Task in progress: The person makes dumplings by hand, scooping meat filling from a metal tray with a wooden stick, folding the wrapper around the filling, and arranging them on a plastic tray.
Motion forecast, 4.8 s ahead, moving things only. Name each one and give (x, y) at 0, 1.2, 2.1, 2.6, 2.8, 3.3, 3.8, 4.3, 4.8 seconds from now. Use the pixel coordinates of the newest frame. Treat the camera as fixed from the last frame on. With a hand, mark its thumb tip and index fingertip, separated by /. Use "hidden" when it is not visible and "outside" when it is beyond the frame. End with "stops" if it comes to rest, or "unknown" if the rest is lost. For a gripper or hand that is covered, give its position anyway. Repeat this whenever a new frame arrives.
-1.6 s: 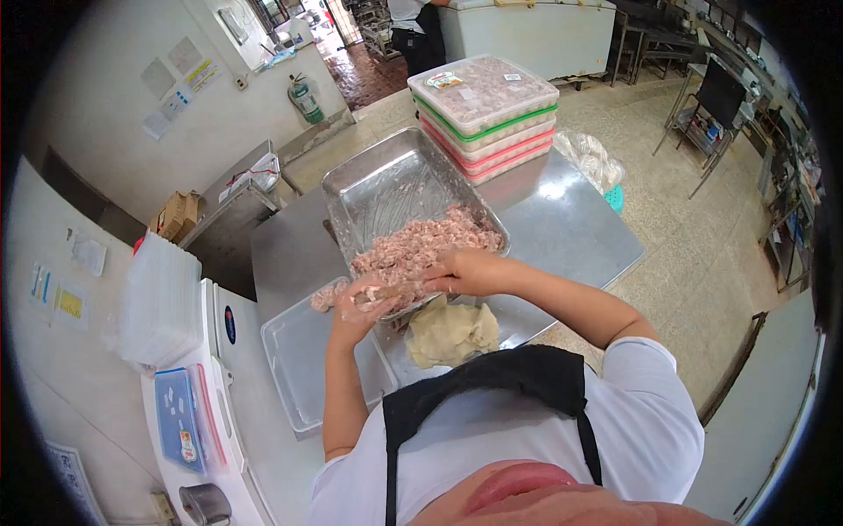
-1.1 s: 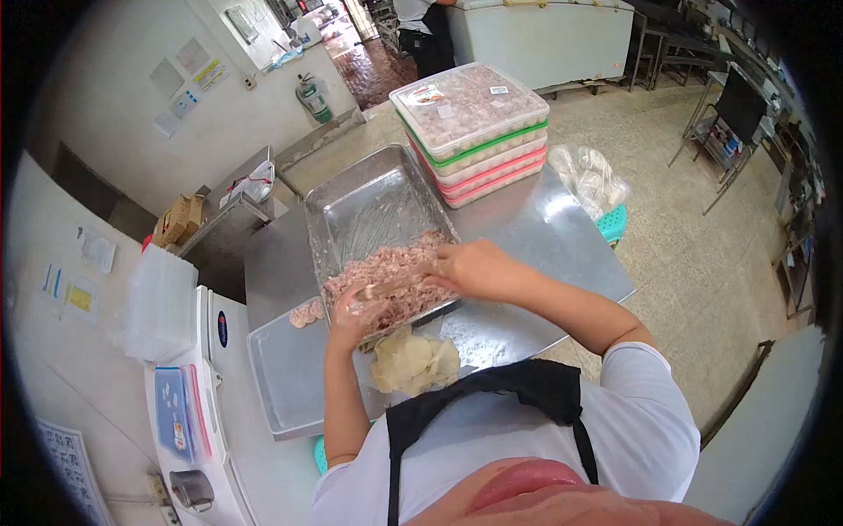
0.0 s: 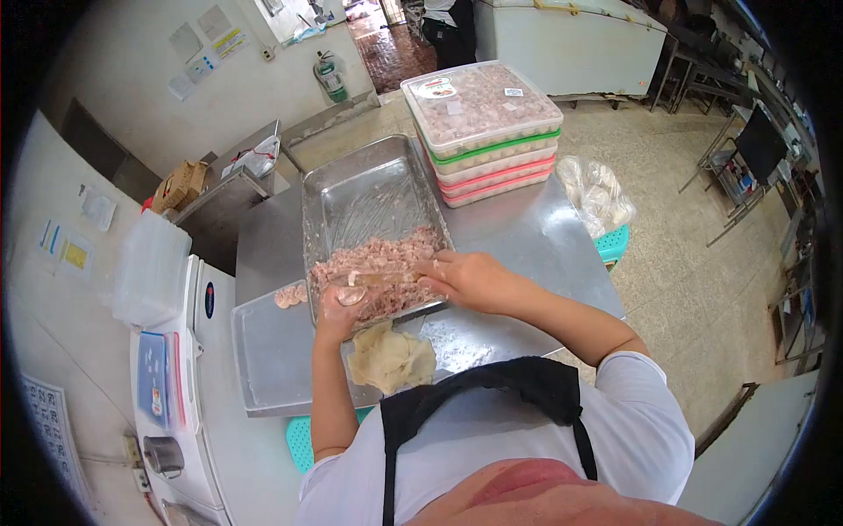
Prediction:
wooden stick: (393, 276) (356, 339) (364, 294) (359, 307) (356, 309) (352, 299) (349, 288) (335, 284) (354, 291)
meat dumpling in round wrapper: (352, 289) (252, 322) (273, 302) stops
meat dumpling in round wrapper: hidden hidden hidden hidden (344, 347) (326, 359) (289, 323) (283, 293) (306, 302)
left hand: (374, 292)/(355, 274) (256, 324)/(235, 307) (324, 335)/(328, 334) (358, 340)/(356, 335) (341, 346)/(341, 347) (339, 356)/(336, 356) (291, 310)/(307, 298) (286, 279)/(293, 267) (280, 297)/(303, 270)
right hand: (426, 282)/(419, 267) (360, 355)/(360, 345) (383, 285)/(392, 281) (369, 300)/(384, 296) (364, 307)/(378, 298) (351, 305)/(359, 302) (351, 286)/(361, 299) (339, 286)/(337, 293) (375, 291)/(373, 280)

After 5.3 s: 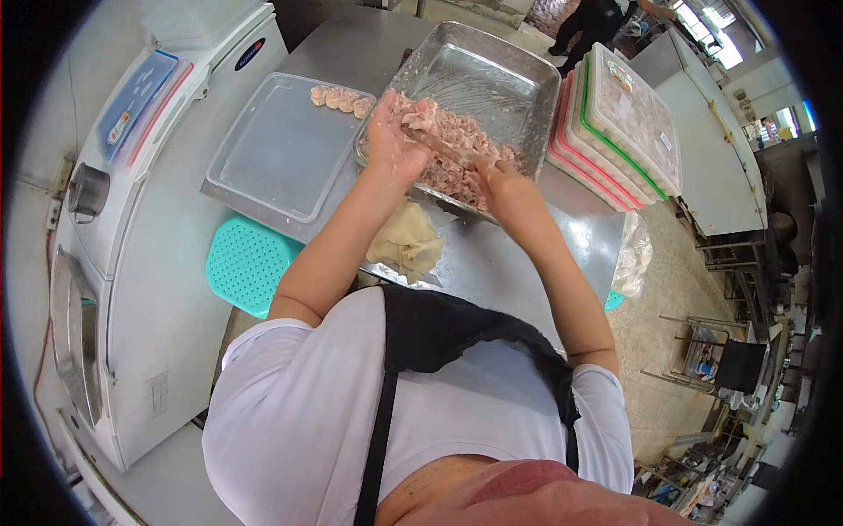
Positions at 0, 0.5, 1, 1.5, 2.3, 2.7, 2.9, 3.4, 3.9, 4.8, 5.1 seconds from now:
wooden stick: (450, 150) (492, 169) (470, 158) (433, 164) (353, 154) (457, 224) (467, 226) (492, 183) (451, 187) (411, 160) (422, 122)
meat dumpling in round wrapper: (415, 122) (447, 145) (419, 142) (399, 141) (284, 107) (293, 93) (307, 90) stops
meat dumpling in round wrapper: hidden hidden hidden hidden hidden hidden hidden hidden hidden (355, 176) (395, 102)
left hand: (391, 94)/(416, 95) (462, 170)/(473, 123) (439, 162)/(430, 130) (414, 170)/(425, 139) (286, 126)/(293, 95) (292, 101)/(293, 74) (312, 89)/(305, 58) (364, 158)/(370, 150) (415, 226)/(421, 217) (347, 155)/(365, 149) (358, 69)/(403, 75)
right hand: (480, 175)/(483, 165) (514, 183)/(504, 194) (501, 178)/(500, 165) (475, 191)/(475, 177) (366, 179)/(380, 168) (450, 263)/(453, 257) (460, 259)/(467, 252) (501, 187)/(509, 195) (465, 187)/(478, 199) (424, 166)/(430, 177) (429, 137)/(424, 135)

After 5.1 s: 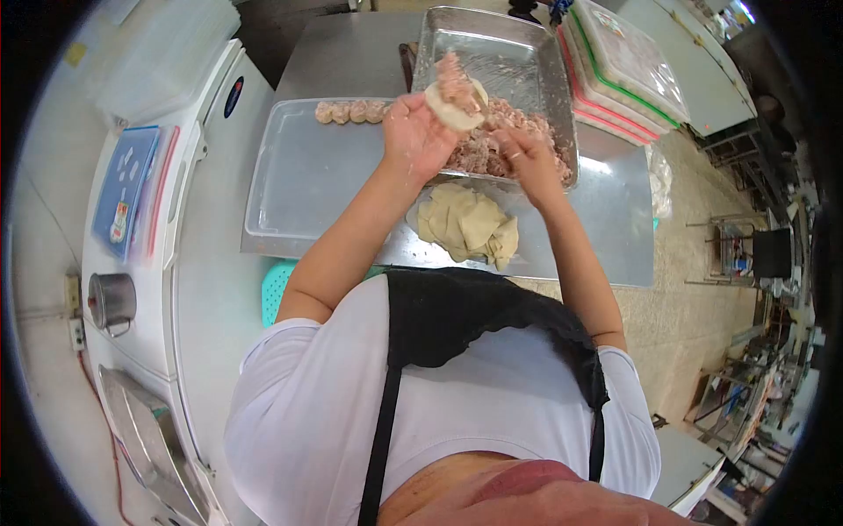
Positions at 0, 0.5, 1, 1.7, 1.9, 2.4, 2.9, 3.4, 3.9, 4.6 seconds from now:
wooden stick: (485, 118) (514, 142) (563, 137) (533, 152) (557, 161) (498, 150) (435, 168) (544, 202) (569, 178) (593, 160)
meat dumpling in round wrapper: (456, 104) (453, 124) (505, 119) (478, 140) (487, 140) (424, 139) (342, 136) (307, 115) (324, 112) (312, 110)
left hand: (408, 78)/(452, 75) (413, 83)/(456, 88) (536, 129)/(524, 85) (503, 149)/(484, 127) (515, 155)/(490, 122) (447, 155)/(436, 123) (359, 157)/(349, 133) (309, 117)/(293, 89) (325, 112)/(321, 80) (521, 231)/(523, 222)
right hand: (499, 132)/(487, 130) (548, 163)/(547, 154) (592, 153)/(577, 154) (569, 167)/(564, 153) (583, 167)/(580, 161) (532, 171)/(528, 160) (453, 181)/(453, 171) (551, 235)/(537, 232) (601, 190)/(609, 191) (610, 155)/(615, 161)

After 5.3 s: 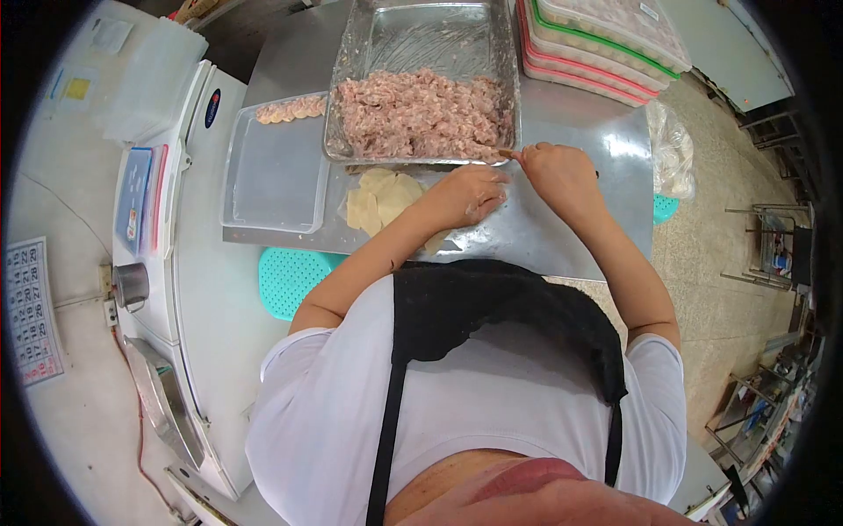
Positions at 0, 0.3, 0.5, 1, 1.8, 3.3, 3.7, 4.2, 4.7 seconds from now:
wooden stick: (507, 154) (489, 155) (463, 155) (434, 143) (381, 126) (451, 118) (345, 134) (263, 158) (408, 192)
meat dumpling in round wrapper: hidden hidden hidden (316, 204) (342, 118) (360, 124) (309, 136) (232, 157) (246, 122)
left hand: (500, 198)/(502, 189) (494, 205)/(493, 201) (475, 214)/(476, 211) (299, 190)/(315, 174) (302, 100)/(342, 79) (379, 132)/(373, 108) (328, 154)/(320, 127) (240, 174)/(246, 145) (247, 121)/(234, 103)
right hand: (518, 156)/(537, 161) (496, 156)/(516, 163) (469, 155)/(485, 159) (395, 149)/(407, 144) (421, 145)/(435, 140) (490, 123)/(495, 118) (385, 139)/(391, 122) (284, 178)/(297, 161) (412, 227)/(419, 222)

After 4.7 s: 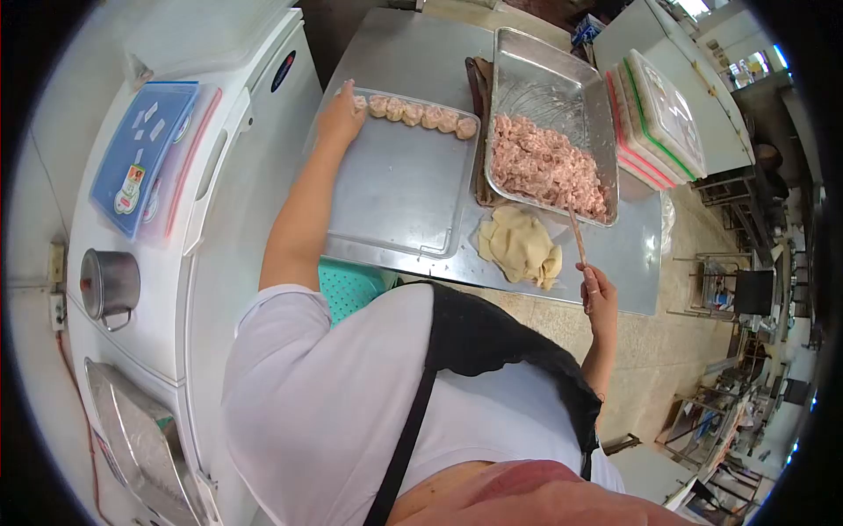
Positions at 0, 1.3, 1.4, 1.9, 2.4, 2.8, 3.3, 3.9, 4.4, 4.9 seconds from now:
wooden stick: (578, 239) (612, 221) (608, 222) (597, 196) (598, 190) (598, 184) (598, 175) (586, 188) (634, 144) (617, 188)
meat dumpling in round wrapper: hidden hidden hidden hidden hidden (518, 204) (544, 163) (555, 154) (588, 198) (576, 168)
left hand: (359, 104)/(349, 75) (581, 262)/(581, 253) (586, 257)/(585, 249) (596, 243)/(593, 229) (564, 249)/(564, 241) (520, 191)/(517, 187) (538, 138)/(544, 140) (545, 126)/(548, 135) (586, 155)/(595, 169) (572, 130)/(580, 138)
right hand: (586, 268)/(578, 264) (619, 221)/(619, 226) (617, 221)/(613, 227) (609, 204)/(610, 204) (575, 197)/(577, 197) (551, 196)/(554, 197) (608, 173)/(588, 179) (608, 203)/(603, 195) (628, 181)/(621, 177) (638, 202)/(634, 193)

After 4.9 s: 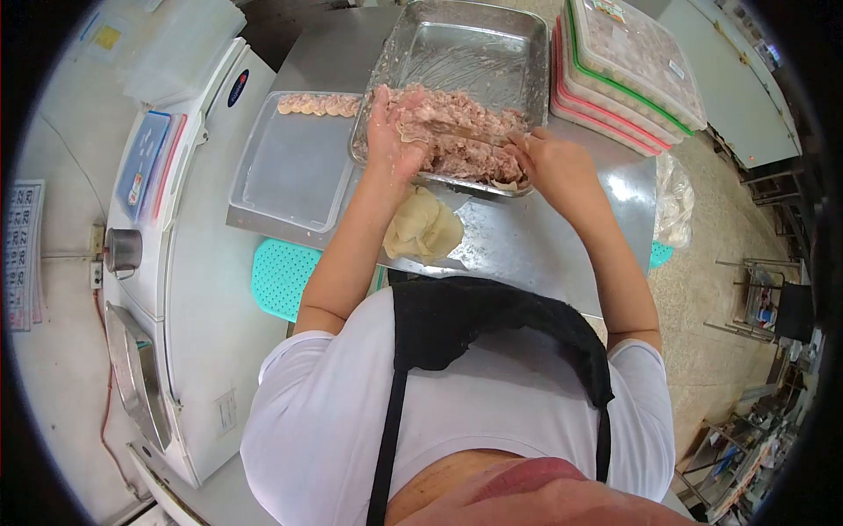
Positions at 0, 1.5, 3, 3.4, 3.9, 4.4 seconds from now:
wooden stick: (474, 134) (481, 139) (343, 145) (301, 157) (266, 149) (397, 200)
meat dumpling in round wrapper: (412, 122) (400, 129) (322, 127) (279, 141) (251, 134) (255, 131)
left hand: (380, 82)/(420, 86) (419, 139)/(422, 101) (328, 145)/(337, 108) (286, 164)/(293, 118) (261, 152)/(263, 117) (257, 137)/(257, 118)
right hand: (514, 148)/(517, 138) (515, 163)/(513, 154) (372, 175)/(387, 157) (323, 187)/(336, 171) (276, 175)/(290, 155) (395, 236)/(403, 226)

